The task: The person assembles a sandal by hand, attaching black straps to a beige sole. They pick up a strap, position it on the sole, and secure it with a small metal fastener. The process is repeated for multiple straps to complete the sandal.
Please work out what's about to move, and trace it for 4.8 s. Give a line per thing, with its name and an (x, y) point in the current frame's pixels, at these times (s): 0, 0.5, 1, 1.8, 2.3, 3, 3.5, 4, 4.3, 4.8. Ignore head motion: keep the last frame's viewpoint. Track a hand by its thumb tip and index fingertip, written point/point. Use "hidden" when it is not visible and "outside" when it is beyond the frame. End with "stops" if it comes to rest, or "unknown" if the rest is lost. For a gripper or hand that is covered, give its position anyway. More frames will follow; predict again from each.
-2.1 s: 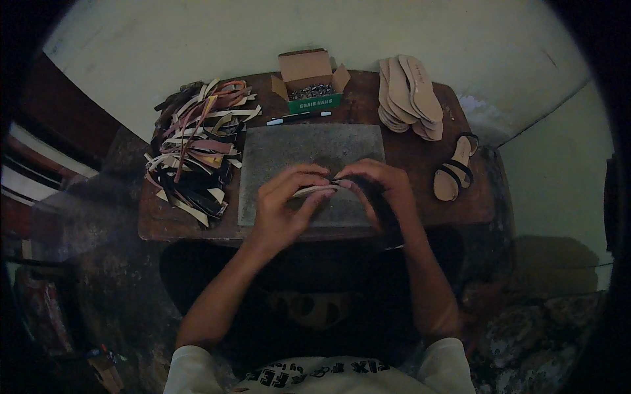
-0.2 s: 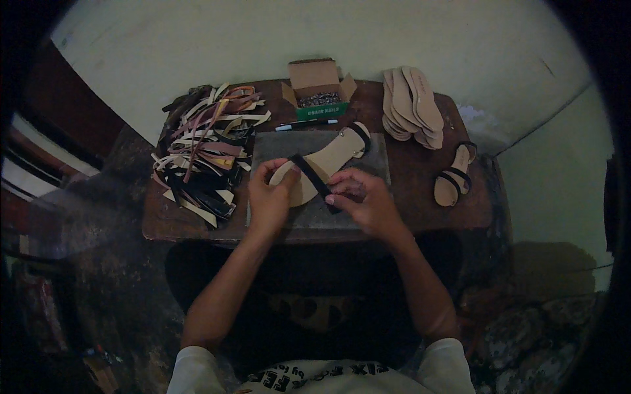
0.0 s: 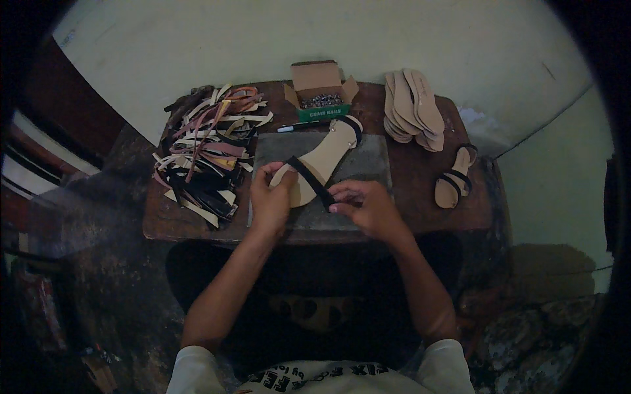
beige sandal sole with black straps: (319, 162) (321, 156) (318, 157) (319, 159) (330, 170) (335, 188) (336, 189) (335, 190) (339, 190) (335, 185)
left hand: (292, 169)/(283, 166) (296, 171)/(294, 166) (307, 175)/(295, 172) (308, 175)/(296, 175) (313, 184)/(319, 191) (324, 185)/(321, 186) (324, 187)/(320, 179) (321, 180)/(316, 169) (319, 180)/(313, 169) (320, 180)/(311, 163)
right hand: (332, 206)/(331, 193) (333, 193)/(334, 180) (339, 179)/(339, 169) (347, 176)/(344, 165) (341, 186)/(341, 166) (341, 191)/(338, 172) (344, 189)/(343, 170) (340, 189)/(344, 168) (336, 203)/(338, 170) (338, 198)/(341, 174)

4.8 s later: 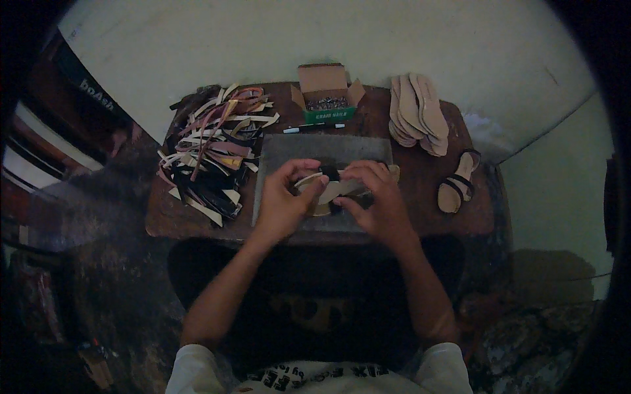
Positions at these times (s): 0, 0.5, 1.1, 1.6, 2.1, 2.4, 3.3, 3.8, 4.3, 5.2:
beige sandal sole with black straps: (341, 187) (340, 174) (320, 161) (318, 170) (320, 170) (325, 175) (334, 154) (344, 148) (358, 148) (343, 158)
small metal nail: hidden hidden hidden hidden (330, 112) (335, 169) (340, 174) (344, 175) (333, 183) (345, 175)
left hand: (326, 182)/(317, 165) (331, 187)/(319, 164) (304, 163)/(298, 152) (295, 164)/(293, 158) (301, 165)/(299, 156) (314, 172)/(307, 158) (321, 191)/(321, 186) (315, 184)/(295, 167) (308, 184)/(315, 170) (317, 178)/(313, 168)
right hand: (343, 200)/(347, 176) (349, 182)/(350, 171) (344, 103)/(343, 99) (335, 108)/(327, 108) (332, 111)/(332, 109) (339, 173)/(337, 165) (342, 179)/(340, 169) (345, 178)/(347, 168) (345, 190)/(340, 185) (345, 178)/(347, 170)

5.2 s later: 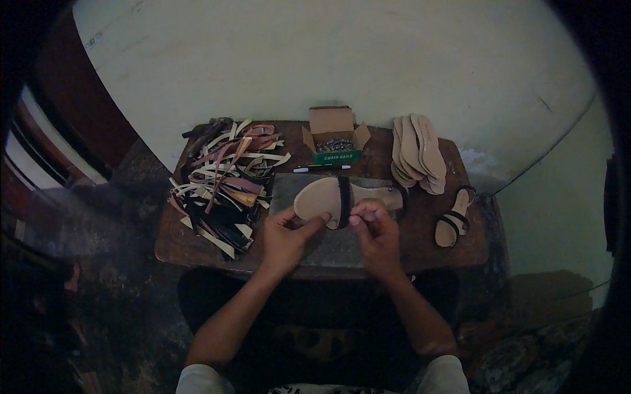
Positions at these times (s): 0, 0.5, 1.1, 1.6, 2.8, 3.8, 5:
small metal nail: (351, 216) (354, 214) (339, 222) (348, 217) (339, 221) stops
right hand: (351, 219)/(353, 212) (356, 218)/(358, 211) (349, 227)/(348, 220) (358, 221)/(356, 216) (352, 230)/(349, 220) (347, 232)/(341, 223) (340, 226)/(338, 219)

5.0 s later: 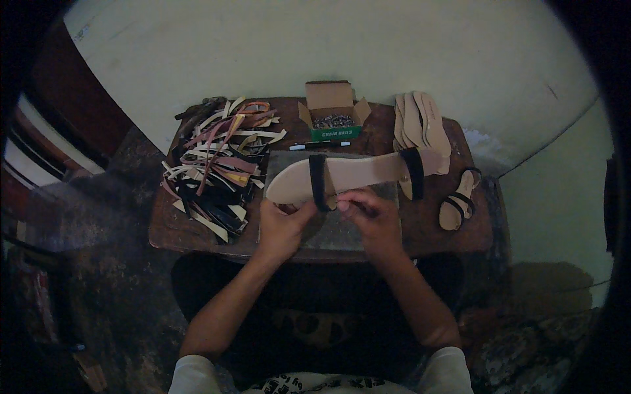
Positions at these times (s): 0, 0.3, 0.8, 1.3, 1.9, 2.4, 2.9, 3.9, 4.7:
left hand: (322, 200)/(312, 182) (321, 202)/(316, 185) (322, 203)/(315, 186) (321, 204)/(313, 189) (321, 204)/(315, 186) (322, 203)/(315, 186) (322, 204)/(315, 185) (326, 207)/(317, 187) (328, 207)/(322, 191)

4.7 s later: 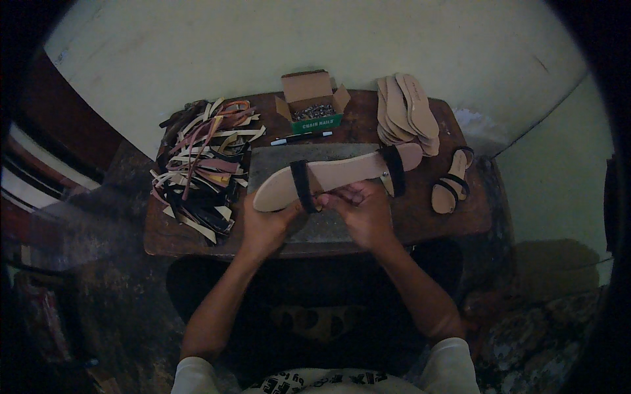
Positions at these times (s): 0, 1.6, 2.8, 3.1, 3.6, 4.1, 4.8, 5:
beige sandal sole with black straps: (337, 175) (333, 175) (332, 180) (326, 174) (320, 164) stops
left hand: (308, 200)/(302, 185) (307, 203)/(304, 185) (300, 195)/(294, 177) (301, 188)/(295, 180) (306, 188)/(299, 179) (308, 190)/(299, 176) (290, 206)/(282, 206) (241, 215)/(237, 214)
right hand: (320, 199)/(321, 184) (316, 205)/(313, 197) (354, 159)/(361, 149) (338, 171)/(354, 146) (335, 191)/(341, 160) (339, 183)/(345, 168) (318, 193)/(324, 175) (275, 225)/(273, 218)

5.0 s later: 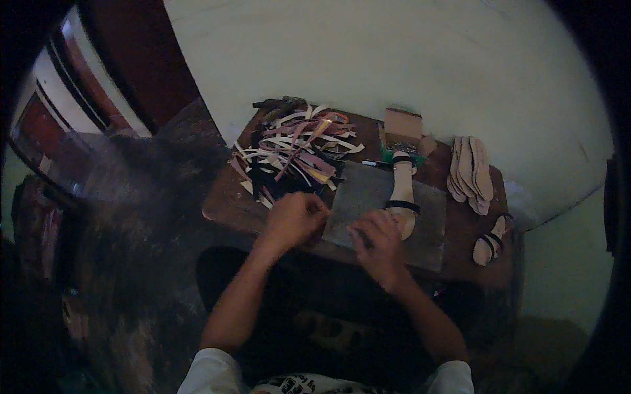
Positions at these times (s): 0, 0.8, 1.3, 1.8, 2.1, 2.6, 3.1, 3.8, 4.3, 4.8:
black strap: hidden hidden (254, 178) (284, 144) (405, 193) (422, 221) (399, 245) (403, 216) (403, 228) (403, 214)
left hand: (325, 213)/(318, 211) (270, 190)/(256, 188) (258, 192)/(245, 189) (273, 185)/(263, 170) (368, 224)/(366, 210) (385, 233)/(384, 223) (400, 232)/(399, 229) (376, 209)/(374, 202) (375, 227)/(374, 218) (376, 220)/(376, 211)
right hand: (355, 232)/(357, 224) (298, 201)/(297, 183) (302, 207)/(296, 188) (312, 195)/(312, 176) (403, 192)/(399, 191) (438, 218)/(436, 218) (408, 236)/(416, 211) (431, 227)/(431, 222) (432, 225)/(432, 219) (424, 224)/(426, 213)

